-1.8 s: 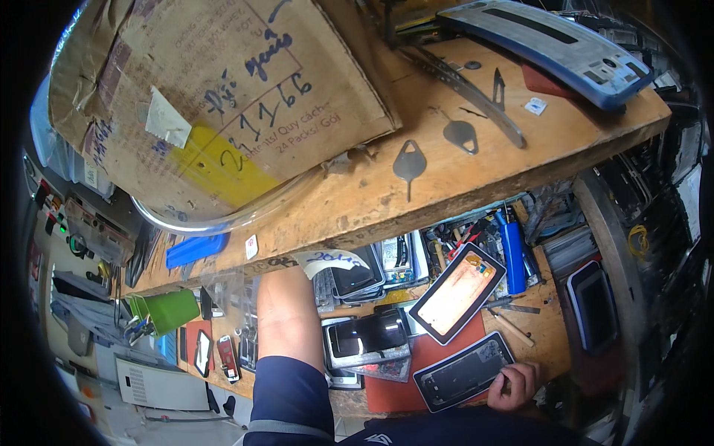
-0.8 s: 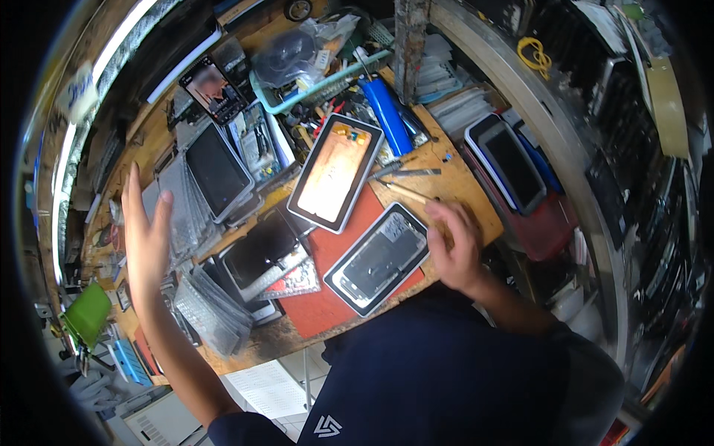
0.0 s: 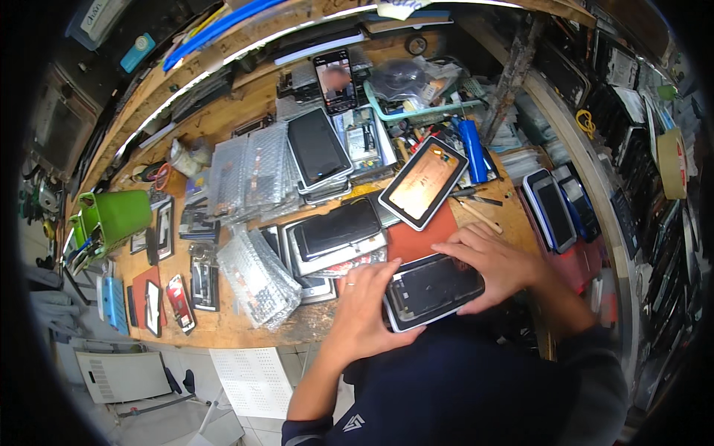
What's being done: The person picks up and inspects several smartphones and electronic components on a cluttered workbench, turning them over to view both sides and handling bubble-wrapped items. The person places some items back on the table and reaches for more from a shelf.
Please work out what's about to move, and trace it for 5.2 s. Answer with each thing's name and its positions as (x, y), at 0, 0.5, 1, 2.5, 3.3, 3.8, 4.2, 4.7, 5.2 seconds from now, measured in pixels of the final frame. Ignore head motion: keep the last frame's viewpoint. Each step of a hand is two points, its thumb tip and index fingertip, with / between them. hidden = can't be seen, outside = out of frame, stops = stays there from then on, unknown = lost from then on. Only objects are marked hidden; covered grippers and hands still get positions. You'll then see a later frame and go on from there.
black phone screen in white mold: (435, 290) (386, 229) (216, 132) (260, 116) (260, 116) hidden hidden hidden hidden
copper-backed phone screen in white mold: (424, 182) (424, 182) (424, 182) (424, 182) (415, 164) (237, 141) (240, 136) (244, 129) (249, 123)
left hand: (412, 325)/(397, 261) (319, 240)/(322, 219) (188, 145)/(189, 139) (302, 128)/(286, 124) (397, 210)/(394, 151) (222, 163)/(224, 136) (217, 143)/(215, 123) (228, 142)/(218, 133) (229, 302)/(229, 292)
right hand: (466, 306)/(439, 249) (442, 275)/(465, 201) (464, 284)/(474, 258) (464, 280)/(464, 271) (464, 279)/(464, 270) (465, 279)/(463, 272) (466, 283)/(463, 277) (466, 282)/(466, 276) (467, 270)/(468, 251)

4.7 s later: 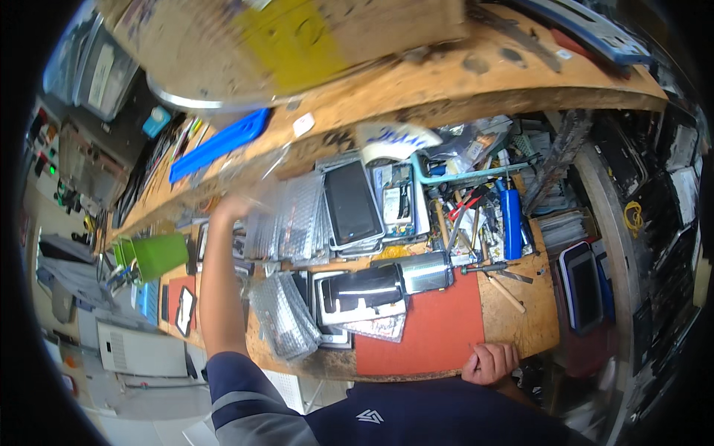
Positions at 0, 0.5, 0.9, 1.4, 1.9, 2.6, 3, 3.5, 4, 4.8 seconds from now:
stack of bubble-wrapped screens: (283, 317) (283, 317) (282, 316) (276, 312) (281, 388) (459, 348) (430, 328) (432, 329) (436, 331) (426, 329)
left hand: (268, 181)/(261, 167) (255, 330)/(257, 318) (273, 315)/(262, 304) (258, 310)/(254, 299) (287, 402)/(298, 364) (450, 374)/(469, 337) (426, 354)/(441, 319) (420, 350)/(439, 320) (433, 355)/(442, 320) (416, 347)/(434, 320)
right hand: (478, 352)/(480, 346) (477, 348)/(481, 332) (286, 324)/(301, 288) (264, 320)/(290, 280) (304, 412)/(279, 379) (472, 376)/(469, 337) (468, 336)/(473, 320) (470, 335)/(466, 325) (475, 344)/(470, 330) (517, 333)/(509, 301)

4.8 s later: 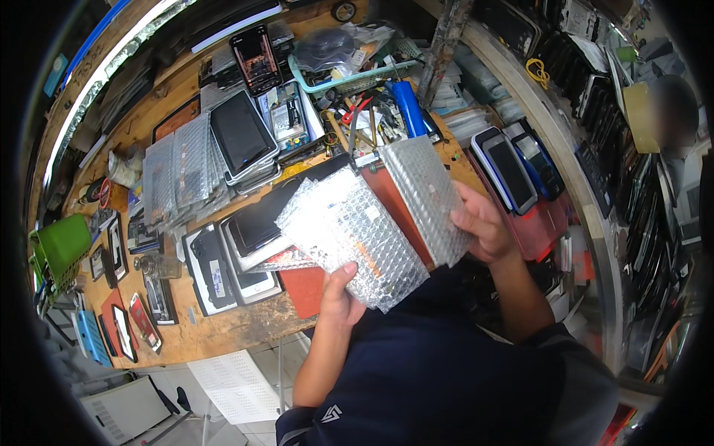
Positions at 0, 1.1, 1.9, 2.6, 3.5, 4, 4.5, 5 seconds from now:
stack of bubble-wrapped screens: (353, 239) (340, 238) (319, 232) (341, 239) (361, 226) (422, 197) (405, 216) (434, 213)
single bubble-wrapped screen: (425, 198) (419, 192) (378, 123) stops
left hand: (351, 265)/(359, 234) (354, 273)/(348, 242) (339, 275)/(322, 237) (337, 267)/(330, 237) (341, 264)/(318, 235) (306, 273)/(304, 239) (343, 275)/(324, 236) (333, 269)/(312, 234)
right hand: (455, 213)/(433, 187) (439, 203)/(420, 184) (395, 219)/(377, 207) (398, 234)/(378, 217) (430, 215)/(403, 204) (455, 208)/(438, 188) (438, 232)/(415, 202) (453, 230)/(418, 201)

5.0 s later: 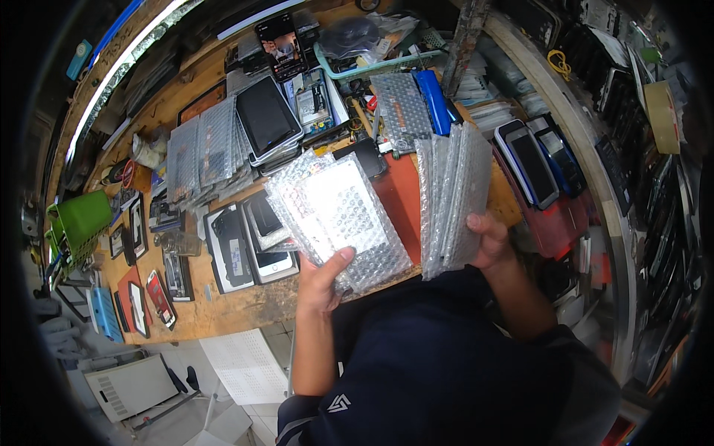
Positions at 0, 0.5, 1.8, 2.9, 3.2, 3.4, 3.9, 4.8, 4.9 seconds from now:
stack of bubble-wrapped screens: (454, 201) (414, 214) (447, 210) (430, 213) stops
pair of bubble-wrapped screens: hidden hidden (266, 226) (297, 241) (277, 235) (275, 227) (284, 209) (298, 219) (302, 224)
phone screen with orange flex cable: hidden hidden (319, 209) (329, 205) (346, 207) (348, 210) (359, 232) (366, 227) (377, 223)
bubble wrap sleeve: hidden hidden (321, 211) (333, 206) (351, 208) (354, 211) (365, 239) (369, 242) (379, 242)
left hand: (351, 251)/(333, 216) (360, 252)/(353, 220) (323, 246)/(307, 218) (342, 238)/(329, 212) (323, 236)/(309, 211) (326, 236)/(312, 209) (341, 250)/(327, 218) (357, 267)/(334, 228) (344, 266)/(329, 227)
right hand: (472, 219)/(439, 189) (435, 238)/(414, 201) (460, 210)/(443, 191) (395, 205)/(388, 200) (408, 205)/(409, 200) (411, 211)/(419, 211) (395, 177)/(399, 170) (372, 178)/(372, 176) (384, 150)/(376, 150)

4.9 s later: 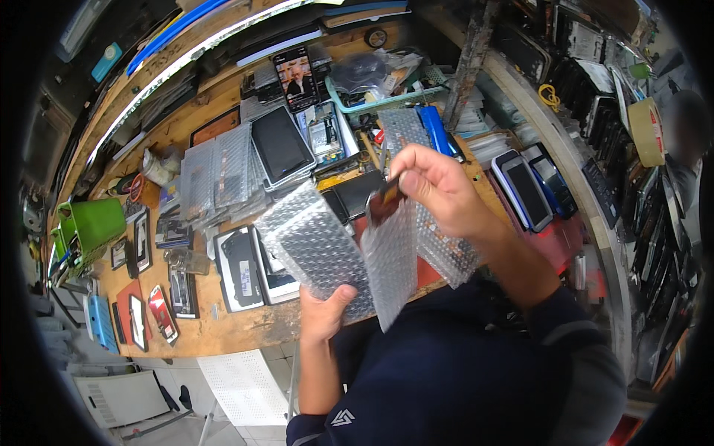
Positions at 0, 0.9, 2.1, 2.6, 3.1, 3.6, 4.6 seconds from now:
pair of bubble-wrapped screens: (316, 248) (356, 254) (341, 251) (329, 248) (330, 237) (351, 228) (346, 207)
phone screen with orange flex cable: (389, 245) (402, 229) (406, 190) (391, 224) (398, 226) (452, 200) (336, 265)
bubble wrap sleeve: (390, 262) (404, 241) (398, 259) (390, 248) (397, 243) (448, 218) (261, 269)
left hand: (356, 286)/(341, 251) (372, 294)/(385, 261) (379, 295)/(368, 264) (374, 288)/(353, 255) (364, 266)/(354, 246) (357, 240)/(349, 228) (244, 275)/(240, 220)
right hand: (396, 180)/(388, 181) (403, 145)/(403, 157) (415, 112)/(414, 115) (389, 165)/(379, 156) (400, 180)/(390, 168) (464, 143)/(459, 135) (378, 267)/(369, 257)

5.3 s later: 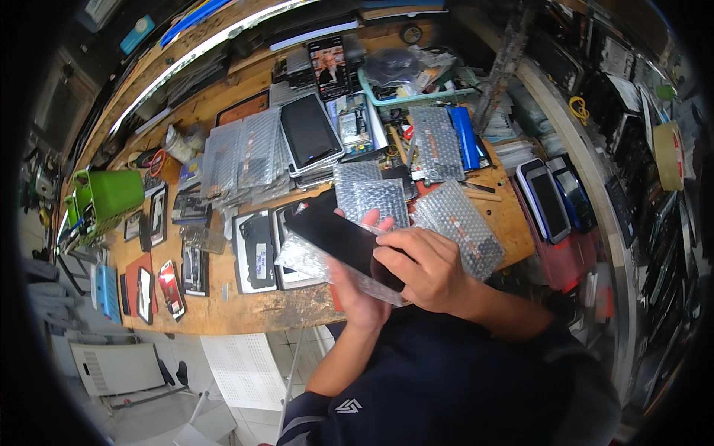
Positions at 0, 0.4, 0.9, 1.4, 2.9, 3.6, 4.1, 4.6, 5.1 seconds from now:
phone screen with orange flex cable: (346, 245) (335, 252) (334, 252) (341, 245) (363, 263) (327, 256) (329, 267) hidden hidden
bubble wrap sleeve: (306, 256) (277, 232) (273, 226) (280, 217) (289, 237) (287, 242) (323, 266) hidden hidden
left hand: (323, 259)/(345, 213) (276, 256)/(306, 206) (268, 269)/(308, 200) (271, 250)/(309, 196) (245, 267)/(277, 199) (288, 264)/(277, 198) (360, 293)/(337, 221) (491, 323)/(516, 308) (494, 309)/(488, 298)
right hand: (394, 259)/(388, 248) (388, 281)/(377, 249) (390, 280)/(372, 255) (383, 281)/(386, 243) (379, 280)/(380, 252) (386, 287)/(378, 279) (404, 250)/(368, 263) unknown

